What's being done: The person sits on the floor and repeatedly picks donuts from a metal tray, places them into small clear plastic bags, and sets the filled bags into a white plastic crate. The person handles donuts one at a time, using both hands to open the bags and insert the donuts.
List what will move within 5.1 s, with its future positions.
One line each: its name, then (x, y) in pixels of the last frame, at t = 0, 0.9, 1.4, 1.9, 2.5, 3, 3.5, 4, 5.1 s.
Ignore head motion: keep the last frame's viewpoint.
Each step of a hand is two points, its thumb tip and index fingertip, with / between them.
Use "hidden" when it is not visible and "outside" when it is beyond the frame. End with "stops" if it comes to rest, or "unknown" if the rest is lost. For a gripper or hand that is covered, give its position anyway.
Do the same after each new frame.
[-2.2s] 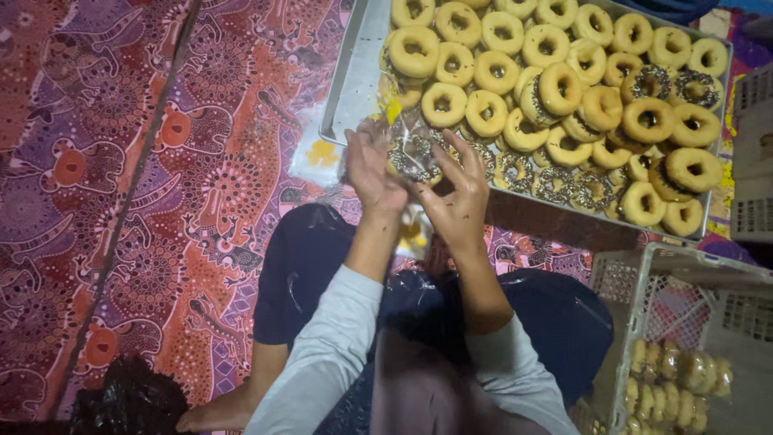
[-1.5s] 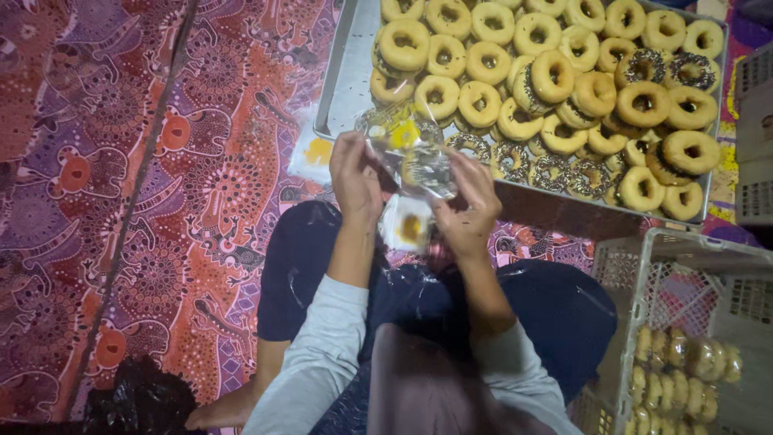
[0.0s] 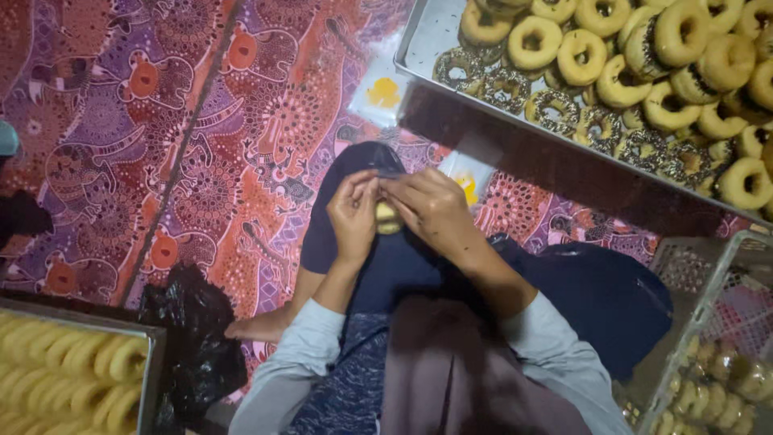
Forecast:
chocolate sprinkle donut: (386, 215) (388, 226) (420, 192) (470, 195) (534, 199) stops
chocolate sprinkle donut: outside outside outside outside outside outside (524, 73) (486, 110) (394, 216)
clear plastic bag with yellow logo: (386, 205) (387, 219) (420, 192) (470, 195) (534, 199) stops
clear plastic bag with yellow logo: hidden (463, 185) (463, 185) (461, 191) (487, 151) (439, 70) (402, 55) (464, 89) (391, 209)
left hand: (374, 185)/(376, 178) (359, 202)/(366, 202) (407, 198)/(406, 200) (465, 178)/(469, 174) (487, 151)/(488, 136) (418, 60)/(406, 50) (361, 44)/(391, 41) (429, 62)/(447, 40) (384, 189)/(386, 180)
right hand: (391, 206)/(386, 188) (403, 194)/(392, 196) (446, 197)/(452, 186) (519, 177)/(531, 179) (519, 181)/(520, 162) (498, 58)/(504, 52) (518, 95)/(545, 39) (472, 130)/(507, 85) (390, 190)/(381, 170)

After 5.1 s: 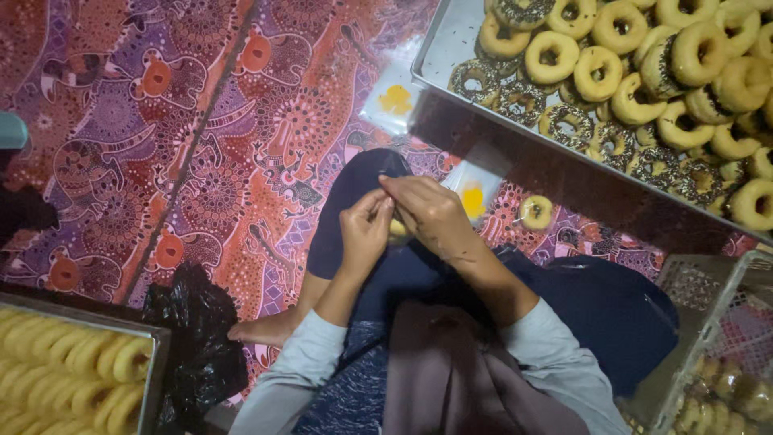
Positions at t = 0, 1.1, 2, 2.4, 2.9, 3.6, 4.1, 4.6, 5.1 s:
chocolate sprinkle donut: (397, 225) (395, 222) (466, 200) (543, 212) (551, 217) stops
chocolate sprinkle donut: (522, 8) (522, 8) (522, 8) (522, 8) (522, 8) (522, 8) (493, 119) (449, 114) (390, 208)
clear plastic bag with yellow logo: (395, 217) (395, 222) (466, 200) (543, 212) (551, 217) stops
clear plastic bag with yellow logo: (471, 193) (471, 193) (470, 193) (470, 193) (511, 158) (440, 76) (428, 74) (455, 111) (394, 198)
left hand: (388, 196)/(391, 187) (368, 198)/(375, 197) (444, 211)/(443, 208) (467, 181)/(473, 174) (485, 160)/(481, 137) (402, 67)/(410, 63) (381, 67)/(409, 53) (477, 186)/(464, 134) (378, 181)/(384, 176)
right hand: (395, 199)/(386, 178) (414, 196)/(405, 196) (487, 200)/(489, 192) (553, 193)/(567, 199) (518, 181)/(525, 162) (514, 40)/(567, 4) (477, 146)/(506, 100) (463, 146)/(475, 98) (394, 205)/(396, 197)

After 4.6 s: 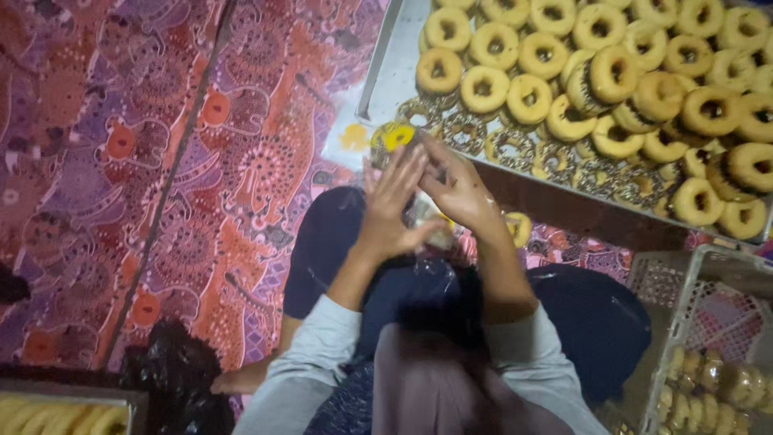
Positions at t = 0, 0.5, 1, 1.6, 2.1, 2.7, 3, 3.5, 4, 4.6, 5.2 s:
chocolate sprinkle donut: (502, 227) (502, 227) (502, 227) (502, 227) (502, 227) (504, 218) (560, 226) (761, 320) (747, 306) hidden hidden
chocolate sprinkle donut: (516, 228) (516, 228) (516, 228) (516, 228) (516, 228) (502, 221) (547, 232) (757, 320) hidden hidden hidden
chocolate sprinkle donut: (394, 145) (354, 237) (355, 227) (368, 229) (426, 230) (500, 224) (541, 237) (751, 317) hidden hidden hidden
chocolate sprinkle donut: (440, 71) (440, 71) (440, 71) (440, 71) (440, 71) (440, 71) (440, 71) (440, 71) (440, 71) (440, 71) (451, 49)
clear plastic bag with yellow logo: (502, 227) (502, 227) (502, 227) (502, 227) (502, 227) (504, 218) (560, 226) (761, 320) (747, 306) hidden hidden
clear plastic bag with yellow logo: (516, 228) (516, 228) (516, 228) (516, 228) (516, 228) (502, 221) (547, 232) (757, 320) hidden hidden hidden
clear plastic bag with yellow logo: (396, 143) (354, 228) (353, 225) (368, 228) (428, 230) (503, 223) (548, 237) (754, 316) hidden hidden hidden
clear plastic bag with yellow logo: hidden hidden hidden (447, 210) (447, 210) (447, 210) (447, 210) (440, 202) (468, 200) (481, 174) (374, 123)
left hand: (433, 208)/(413, 161) (344, 211)/(350, 205) (342, 210)/(346, 201) (344, 220)/(348, 222) (414, 240)/(408, 240) (497, 219)/(484, 214) (527, 243)/(516, 223) (458, 179)/(453, 173) (499, 207)/(498, 191) (484, 195)/(485, 184) (340, 106)/(351, 103)
right hand: (416, 171)/(421, 127) (357, 234)/(358, 226) (403, 192)/(403, 173) (389, 212)/(379, 213) (443, 237)/(440, 227) (511, 214)/(525, 200) (551, 235)/(562, 217) (736, 322)/outside (610, 261)/(626, 245) (502, 212)/(497, 182) (435, 60)/(470, 22)

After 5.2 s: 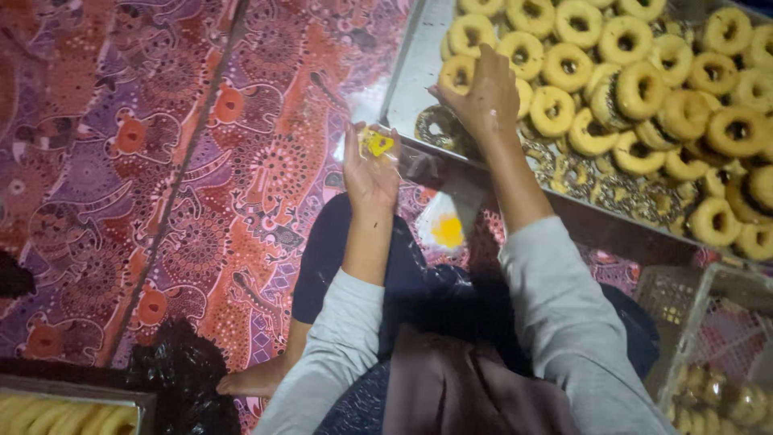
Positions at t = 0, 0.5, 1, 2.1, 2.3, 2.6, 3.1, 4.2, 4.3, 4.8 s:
chocolate sprinkle donut: (459, 76) (436, 191) (441, 168) (372, 257) (365, 252) (373, 258) (367, 250) (372, 276) (374, 267) (408, 246)
clear plastic bag with yellow logo: (382, 147) (383, 148) (440, 169) (369, 248) (363, 248) (372, 255) (367, 247) (374, 271) (375, 265) (408, 246)
left hand: (349, 131)/(359, 129) (340, 139)/(364, 122) (460, 224)/(415, 190) (360, 245)/(362, 235) (349, 238)/(353, 226) (338, 239)/(341, 231) (342, 241)/(344, 251) (354, 236)/(356, 254) (354, 235)/(355, 252) (393, 252)/(389, 255)
right hand: (443, 88)/(479, 53) (436, 205)/(450, 163) (444, 199)/(466, 158) (379, 234)/(373, 219) (416, 226)/(414, 200) (385, 247)/(375, 235) (392, 240)/(391, 245) (433, 250)/(432, 233) (407, 260)/(404, 252) (431, 243)/(436, 226)

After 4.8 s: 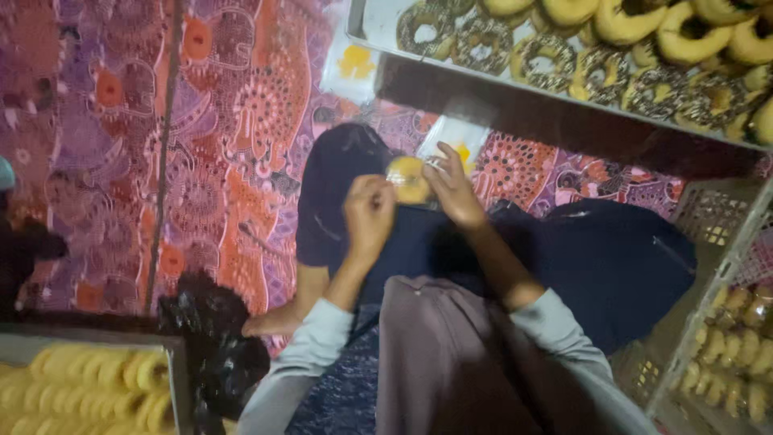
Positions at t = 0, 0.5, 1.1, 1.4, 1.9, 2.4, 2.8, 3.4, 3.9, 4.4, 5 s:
chocolate sprinkle donut: (408, 180) hidden hidden hidden (523, 168) stops
chocolate sprinkle donut: outside outside outside outside outside outside (435, 128) (441, 92) (382, 165) (373, 223) (359, 198)
clear plastic bag with yellow logo: (408, 180) hidden hidden hidden (523, 168) stops
clear plastic bag with yellow logo: (454, 145) (453, 156) (479, 149) (478, 154) (422, 115) (381, 74) (394, 98) (429, 96) (381, 176) (363, 227) (354, 204)
left hand: (390, 189)/(387, 192) (451, 145)/(456, 133) (463, 142)/(462, 135) (454, 134)/(451, 129) (395, 82)/(383, 72) (342, 62)/(360, 62) (340, 86)/(375, 48) (453, 155)/(403, 116) (416, 201)/(417, 183) (361, 196)/(365, 185) (355, 199)/(335, 181)
right hand: (434, 175)/(439, 155) (520, 136)/(527, 141) (491, 142)/(491, 121) (501, 160)/(507, 133) (441, 126)/(435, 106) (503, 31)/outside (430, 161)/(455, 104) (449, 138)/(464, 81) (420, 181)/(413, 146) (374, 213)/(367, 199) (393, 201)/(385, 185)

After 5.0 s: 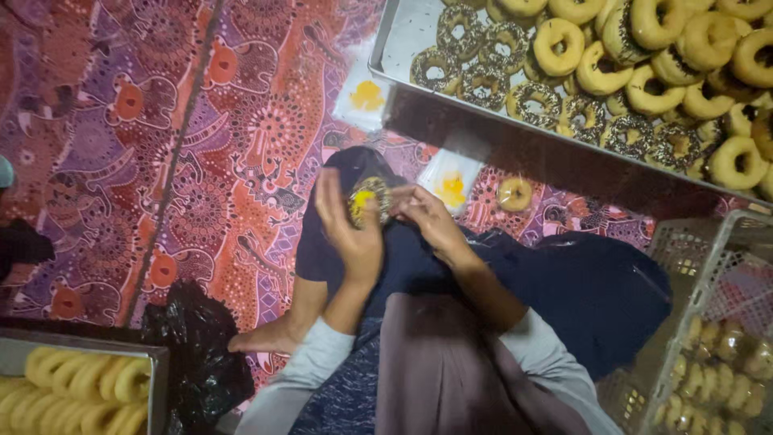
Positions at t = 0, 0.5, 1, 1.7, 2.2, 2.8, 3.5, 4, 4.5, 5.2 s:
chocolate sprinkle donut: (370, 202) (375, 210) (389, 223) (534, 185) hidden hidden hidden hidden (572, 192) hidden
chocolate sprinkle donut: (559, 46) (559, 46) (559, 46) (559, 46) (559, 46) (559, 46) (546, 100) (543, 62) (462, 172) (431, 161)
clear plastic bag with yellow logo: (370, 202) (375, 205) (389, 219) (535, 184) hidden hidden hidden hidden (572, 192) hidden
clear plastic bag with yellow logo: (451, 182) (451, 182) (451, 182) (465, 185) (514, 149) (560, 81) (490, 42) (572, 49) (476, 160) (446, 155)
left hand: (369, 199)/(352, 181) (366, 199)/(346, 179) (360, 201)/(363, 201) (472, 155)/(475, 143) (512, 165)/(505, 136) (529, 84)/(502, 48) (443, 31)/(471, 16) (570, 126)/(549, 84) (460, 126)/(466, 121) (427, 142)/(430, 131)
right hand: (400, 208)/(392, 194) (392, 201)/(389, 186) (400, 192)/(395, 192) (547, 170)/(555, 166) (516, 158)/(513, 154) (549, 129)/(549, 103) (548, 110)/(587, 66) (554, 101)/(598, 43) (475, 141)/(486, 133) (513, 137)/(513, 112)

